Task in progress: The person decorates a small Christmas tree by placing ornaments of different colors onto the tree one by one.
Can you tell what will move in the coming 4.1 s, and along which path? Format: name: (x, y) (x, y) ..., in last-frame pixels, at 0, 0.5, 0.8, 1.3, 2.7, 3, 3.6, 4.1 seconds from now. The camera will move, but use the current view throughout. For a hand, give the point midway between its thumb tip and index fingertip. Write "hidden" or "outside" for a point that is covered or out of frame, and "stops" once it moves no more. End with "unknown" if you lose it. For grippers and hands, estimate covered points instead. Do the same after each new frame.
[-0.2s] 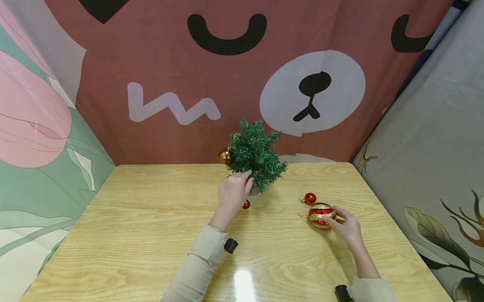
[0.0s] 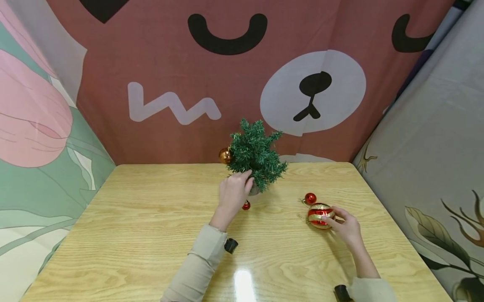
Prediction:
large red and gold striped ball ornament: (321, 216) (319, 216) (318, 212) (311, 203) (293, 184) (289, 181) (285, 176) (280, 172)
right hand: (331, 212) (329, 212) (329, 210) (324, 204) (307, 185) (303, 182) (299, 178) (294, 175)

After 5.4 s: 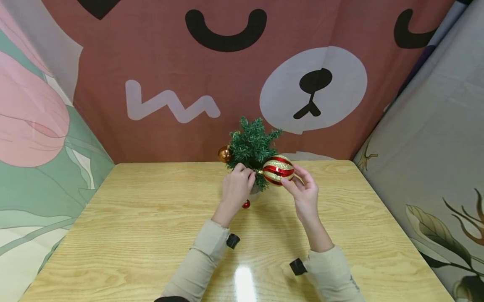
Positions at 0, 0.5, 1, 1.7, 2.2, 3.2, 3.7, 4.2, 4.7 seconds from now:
large red and gold striped ball ornament: (278, 169) (277, 171) (278, 171) (279, 172) (279, 176) (274, 193) stops
left hand: (256, 173) (257, 172) (258, 170) (258, 171) (257, 172) (258, 171) (260, 171) (260, 170) (260, 164)
right hand: (290, 173) (289, 174) (290, 173) (291, 173) (288, 174) (282, 194) (280, 196) (282, 197) (296, 200)

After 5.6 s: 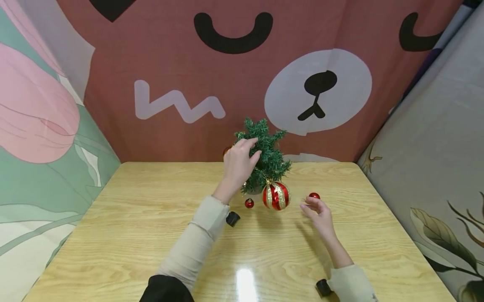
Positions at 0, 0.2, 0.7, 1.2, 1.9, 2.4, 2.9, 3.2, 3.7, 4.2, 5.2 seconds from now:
small shiny red ball ornament: (314, 197) (314, 197) (314, 197) (314, 197) (314, 199) (314, 199) (313, 200) (314, 199) (314, 195) (312, 185) hidden
right hand: (307, 202) (307, 204) (312, 204) (320, 199) (319, 196) (319, 196) (319, 198) (319, 198) (320, 193) (317, 184) unknown

